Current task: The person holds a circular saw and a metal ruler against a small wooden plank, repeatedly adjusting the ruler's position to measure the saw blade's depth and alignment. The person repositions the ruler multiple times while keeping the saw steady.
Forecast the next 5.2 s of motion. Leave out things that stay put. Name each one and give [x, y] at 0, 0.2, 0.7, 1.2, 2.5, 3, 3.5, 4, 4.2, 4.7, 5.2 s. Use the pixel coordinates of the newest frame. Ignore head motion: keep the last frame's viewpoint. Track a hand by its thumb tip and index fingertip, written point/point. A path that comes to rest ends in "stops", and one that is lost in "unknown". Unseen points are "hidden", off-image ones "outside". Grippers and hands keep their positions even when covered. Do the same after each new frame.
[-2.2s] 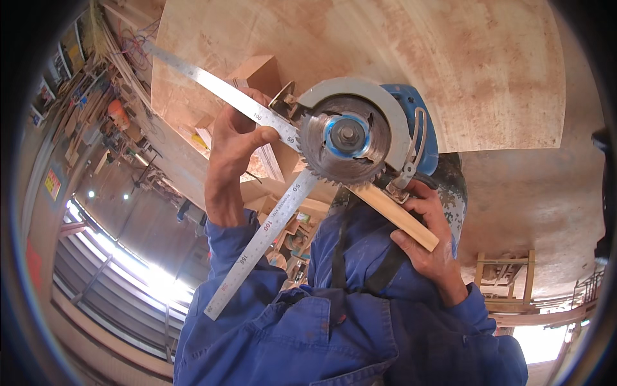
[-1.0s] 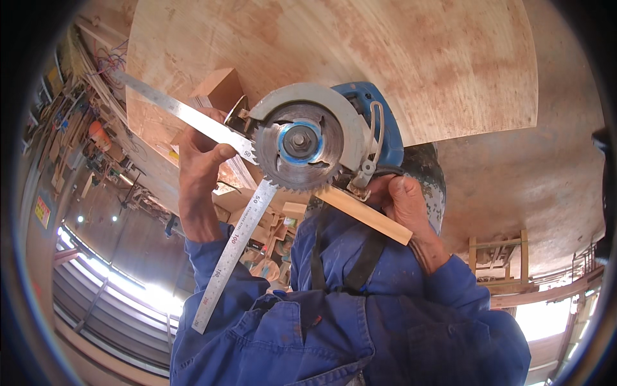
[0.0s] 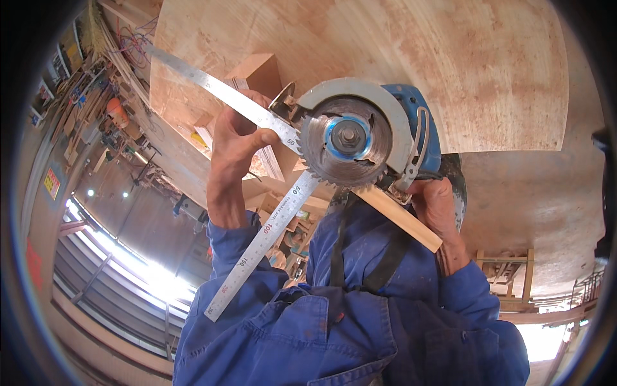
blue and grey circular saw: [363, 137] [363, 137] [364, 138] [363, 139] [364, 140] [364, 141] [364, 142] [369, 143] [367, 143] [386, 133] [385, 136]
T-shaped metal ruler: [287, 137] [288, 138] [289, 138] [288, 139] [289, 144] [290, 146] [291, 147] [296, 149] [293, 149] [301, 149] [298, 148]
small wooden plank: [393, 215] [394, 214] [394, 215] [394, 215] [395, 217] [396, 218] [397, 218] [401, 220] [395, 220] [369, 211] [369, 210]
left hand: [277, 138]/[265, 103] [278, 138]/[264, 104] [282, 139]/[266, 107] [279, 139]/[264, 105] [280, 144]/[264, 111] [281, 146]/[265, 112] [282, 148]/[264, 114] [286, 149]/[270, 114] [283, 149]/[266, 114] [291, 149]/[273, 118] [290, 151]/[273, 116]
right hand: [434, 187]/[399, 190] [436, 188]/[405, 195] [436, 192]/[407, 191] [457, 167]/[408, 188] [445, 183]/[405, 191] [447, 212]/[403, 193] [443, 217]/[404, 192] [445, 216]/[407, 192] [443, 216]/[407, 196] [431, 194]/[419, 180] [435, 193]/[415, 179]

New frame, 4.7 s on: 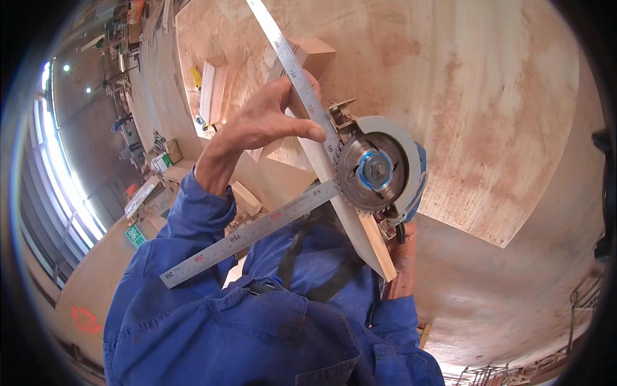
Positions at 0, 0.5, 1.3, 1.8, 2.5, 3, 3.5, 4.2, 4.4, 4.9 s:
small wooden plank: [357, 222] [358, 221] [362, 226] [367, 232] [373, 239] stops
right hand: [391, 234]/[386, 218] [399, 234]/[384, 217] [393, 227]/[385, 221] [407, 246]/[380, 223] [406, 249]/[379, 226] [410, 253]/[378, 225] [413, 226]/[382, 230] [429, 217]/[380, 224] [430, 218]/[384, 224] [435, 216]/[401, 234]

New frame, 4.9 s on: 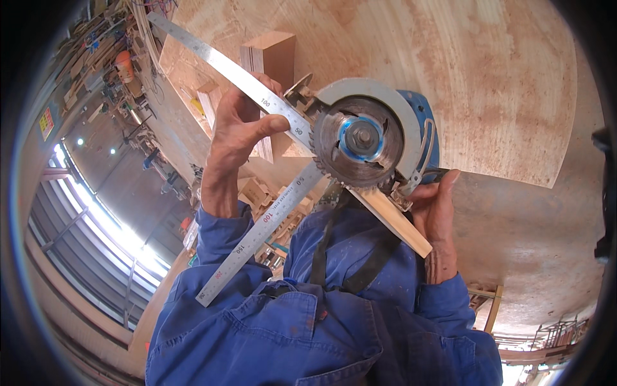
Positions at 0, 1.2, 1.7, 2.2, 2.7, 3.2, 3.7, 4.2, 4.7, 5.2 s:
right hand: [458, 169]/[424, 200] [456, 168]/[418, 200] [453, 169]/[418, 196] [450, 169]/[416, 181] [448, 166]/[412, 189] [448, 158]/[411, 196] [446, 159]/[410, 195] [445, 161]/[409, 195] [446, 160]/[403, 190] [448, 159]/[400, 189]

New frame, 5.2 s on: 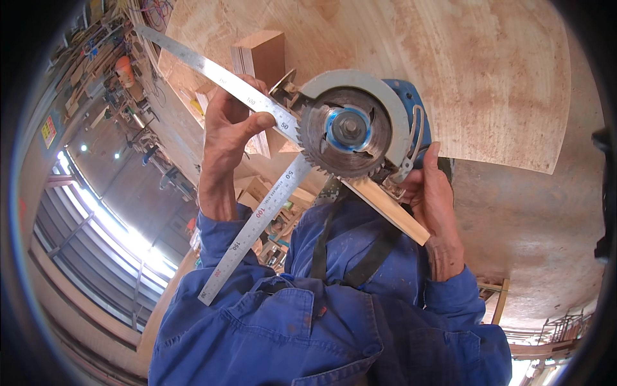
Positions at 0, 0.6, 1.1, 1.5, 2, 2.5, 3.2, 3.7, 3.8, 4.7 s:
left hand: [274, 119]/[259, 86] [272, 116]/[257, 83] [269, 120]/[256, 87] [271, 119]/[258, 83] [269, 113]/[258, 81] [266, 113]/[257, 80] [268, 113]/[259, 80] [267, 109]/[258, 81] [268, 109]/[259, 80] [273, 113]/[259, 79]
right hand: [439, 145]/[392, 178] [439, 140]/[396, 177] [430, 159]/[396, 162] [436, 158]/[393, 163] [438, 156]/[395, 165] [446, 159]/[403, 173] [433, 160]/[399, 182] [435, 149]/[394, 179] [434, 150]/[402, 179] [437, 149]/[396, 178]

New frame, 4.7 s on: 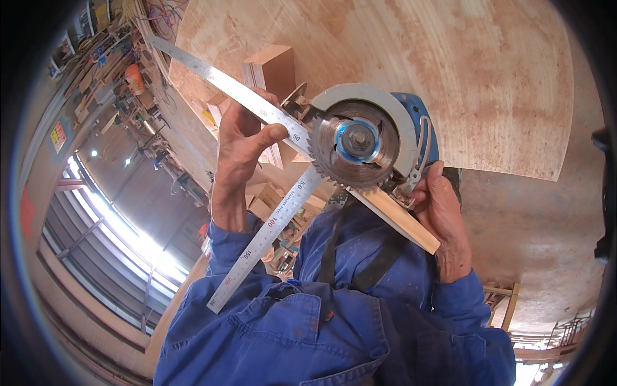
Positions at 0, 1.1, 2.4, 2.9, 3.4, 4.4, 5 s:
left hand: [286, 132]/[271, 98] [286, 137]/[270, 101] [285, 144]/[271, 108] [286, 145]/[271, 107] [286, 142]/[272, 105] [284, 141]/[272, 103] [284, 137]/[271, 101]
right hand: [442, 161]/[404, 190] [451, 152]/[397, 178] [441, 170]/[405, 172] [445, 195]/[402, 184] [443, 199]/[404, 184] [446, 196]/[406, 175] [443, 195]/[400, 177]

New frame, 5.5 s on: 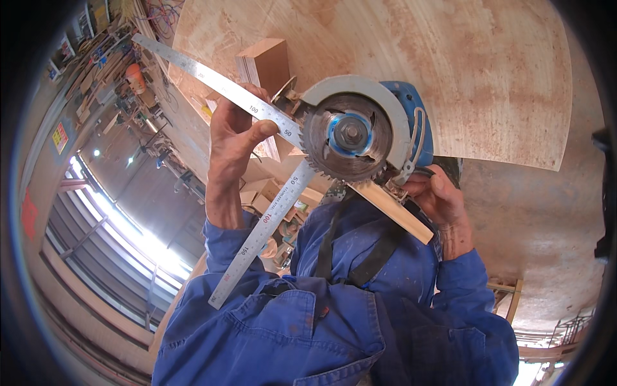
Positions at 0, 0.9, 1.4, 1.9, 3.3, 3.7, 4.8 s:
right hand: [439, 182]/[396, 163] [441, 176]/[404, 161] [430, 195]/[395, 166] [428, 179]/[399, 177] [456, 156]/[407, 177] [453, 154]/[408, 183] [455, 157]/[409, 182]

